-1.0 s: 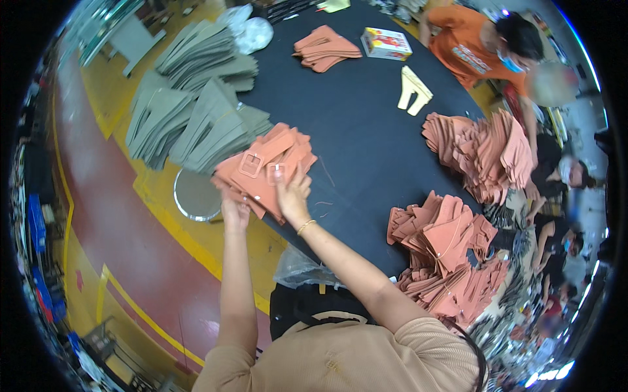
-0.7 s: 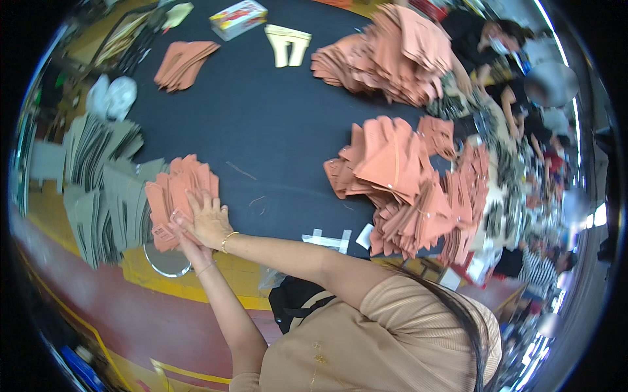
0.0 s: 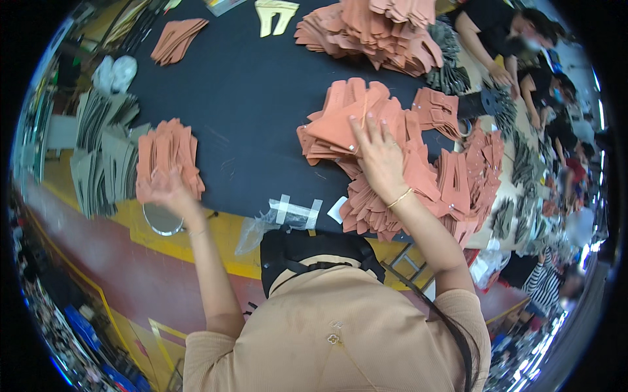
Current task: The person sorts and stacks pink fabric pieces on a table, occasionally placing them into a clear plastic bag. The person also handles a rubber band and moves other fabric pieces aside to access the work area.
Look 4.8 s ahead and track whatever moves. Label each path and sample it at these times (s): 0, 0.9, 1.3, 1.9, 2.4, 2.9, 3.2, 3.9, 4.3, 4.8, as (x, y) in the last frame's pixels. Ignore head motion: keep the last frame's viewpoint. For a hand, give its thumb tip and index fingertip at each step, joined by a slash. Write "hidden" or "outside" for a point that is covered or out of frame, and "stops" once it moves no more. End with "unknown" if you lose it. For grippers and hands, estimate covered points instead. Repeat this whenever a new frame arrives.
thick banded bundle of pink fabric: (351, 118) (400, 95) (397, 89) (299, 70) (219, 180) (217, 153) stops
thin stack of slotted pink fabric: hidden (362, 118) (352, 116) (234, 178) hidden hidden hidden hidden hidden hidden
fanned banded bundle of pink fabric: (319, 145) (319, 145) (319, 145) (319, 145) (319, 145) (343, 124) (355, 111) (333, 103) (221, 205) (224, 196)
left hand: (176, 169)/(147, 178) (389, 154)/(367, 134) (374, 129)/(356, 119) (231, 192)/(224, 186) (191, 214)/(210, 197) (305, 169)/(311, 167) (334, 162)/(339, 159) (329, 121)/(320, 93) (206, 202)/(230, 186) (261, 182)/(266, 152)
right hand: (362, 153)/(354, 116) (412, 113)/(408, 91) (413, 108)/(410, 88) (311, 92)/(311, 68) (234, 223)/(218, 201) (343, 157)/(330, 116) (361, 134)/(350, 94) (383, 85)/(377, 68) (287, 203)/(281, 189) (345, 164)/(338, 122)

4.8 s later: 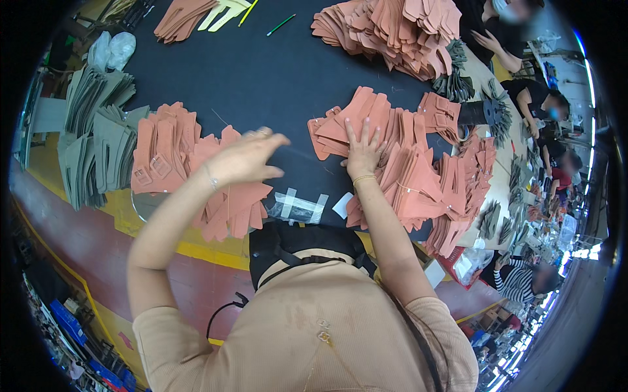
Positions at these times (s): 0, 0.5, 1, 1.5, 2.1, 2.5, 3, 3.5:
stack of triangular slotted pink fabric: (361, 118) (352, 116) (357, 104) (388, 91) (388, 81) (378, 88) (373, 80) (367, 57)
pink fabric piece with two buckles: (319, 137) (319, 137) (319, 137) (319, 137) (321, 122) (337, 92) (299, 115) (293, 110)
small banded bundle of pink fabric: hidden (343, 136) (343, 136) (367, 122) (365, 116) stops
left hand: (274, 176)/(279, 144) (344, 166)/(342, 161) (351, 161)/(346, 155) (372, 145)/(350, 137) (311, 122)/(330, 121) (334, 99)/(340, 100) (295, 126)/(285, 127) (280, 130)/(278, 129)
right hand: (350, 160)/(347, 119) (366, 139)/(361, 113) (374, 119)/(366, 111) (383, 113)/(381, 112) (391, 107)/(387, 102) (403, 107)/(397, 103) (401, 105)/(397, 100) (394, 87)/(390, 74)

